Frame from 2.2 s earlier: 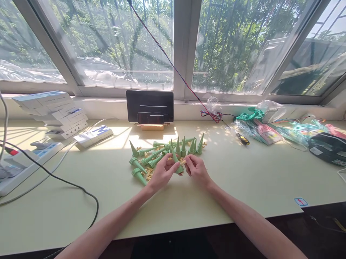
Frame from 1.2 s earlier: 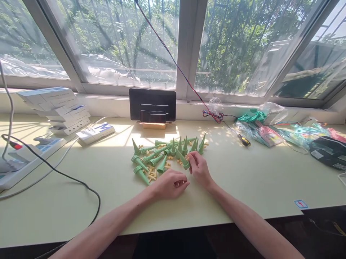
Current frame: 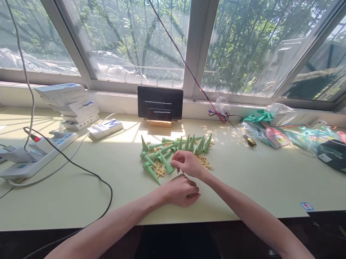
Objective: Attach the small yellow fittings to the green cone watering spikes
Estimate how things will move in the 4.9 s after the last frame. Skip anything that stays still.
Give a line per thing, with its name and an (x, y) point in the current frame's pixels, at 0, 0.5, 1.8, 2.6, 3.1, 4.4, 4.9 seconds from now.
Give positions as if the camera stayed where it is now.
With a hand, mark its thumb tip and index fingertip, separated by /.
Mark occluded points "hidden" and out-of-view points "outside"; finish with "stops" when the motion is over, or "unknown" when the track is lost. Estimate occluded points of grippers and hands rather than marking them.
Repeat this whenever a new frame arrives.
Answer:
green cone watering spike: (187, 144) (187, 144) (187, 144) (186, 147) (186, 147) (193, 135) (196, 150)
left hand: (196, 193)/(189, 198) (197, 194)/(188, 198) (196, 181)/(184, 187) (191, 171)/(192, 174) (188, 162)/(190, 159) (188, 162)/(191, 155) (189, 163)/(190, 154)
right hand: (170, 162)/(173, 164) (185, 163)/(187, 166) (192, 147)/(191, 147) (186, 144)/(187, 145) (187, 144)/(187, 146) (194, 134)/(194, 138) (195, 153)/(197, 159)

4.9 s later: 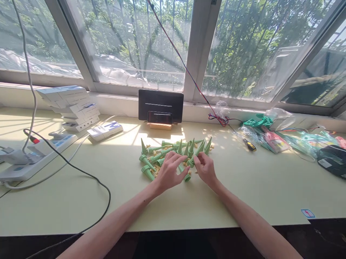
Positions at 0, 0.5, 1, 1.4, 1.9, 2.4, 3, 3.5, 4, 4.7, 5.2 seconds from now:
green cone watering spike: (196, 154) (188, 160) (181, 152) (180, 152) (179, 152) (180, 152) (181, 152) (184, 154) stops
small yellow fitting: hidden hidden hidden hidden hidden hidden (199, 167) (195, 163) (191, 161) stops
left hand: (189, 167)/(190, 158) (188, 167)/(190, 156) (185, 161)/(182, 153) (185, 160)/(181, 153) (184, 159)/(181, 153) (184, 159)/(181, 153) (185, 160)/(182, 154) (188, 164)/(184, 156) (189, 164)/(186, 156) (189, 165)/(184, 155) (190, 168)/(184, 157)
right hand: (195, 157)/(197, 163) (192, 159)/(189, 161) (189, 162)/(187, 163) (187, 168)/(184, 165) (200, 154)/(198, 156) (206, 159)/(205, 162) (202, 167)/(201, 168) (198, 166)/(198, 168) (193, 160)/(193, 161) stops

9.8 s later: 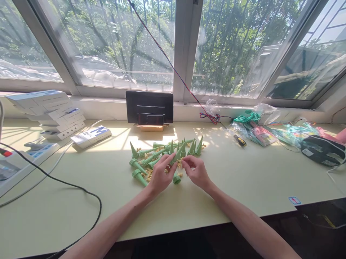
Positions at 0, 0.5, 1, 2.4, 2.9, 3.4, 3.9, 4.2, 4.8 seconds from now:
left hand: (177, 164)/(179, 153) (177, 163)/(178, 154) (177, 163)/(179, 154) (180, 168)/(180, 157) (178, 168)/(179, 158) (176, 170)/(180, 159) stops
right hand: (182, 162)/(182, 165) (182, 163)/(181, 167) (182, 161)/(182, 168) (181, 161)/(183, 172) stops

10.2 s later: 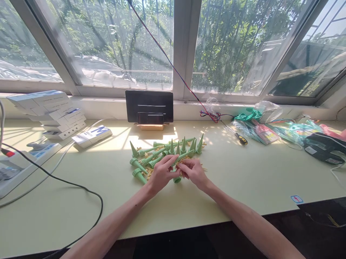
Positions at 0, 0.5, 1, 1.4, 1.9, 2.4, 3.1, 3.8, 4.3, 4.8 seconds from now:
left hand: (176, 167)/(181, 158) (177, 167)/(181, 158) (179, 168)/(181, 158) (177, 167)/(181, 158) (179, 168)/(181, 159) (179, 166)/(179, 154) (179, 165)/(182, 163) (182, 166)/(183, 169) stops
right hand: (179, 164)/(181, 174) (179, 164)/(179, 174) (179, 164)/(178, 172) (179, 164)/(179, 174) (179, 163)/(178, 172) (182, 159)/(180, 165) stops

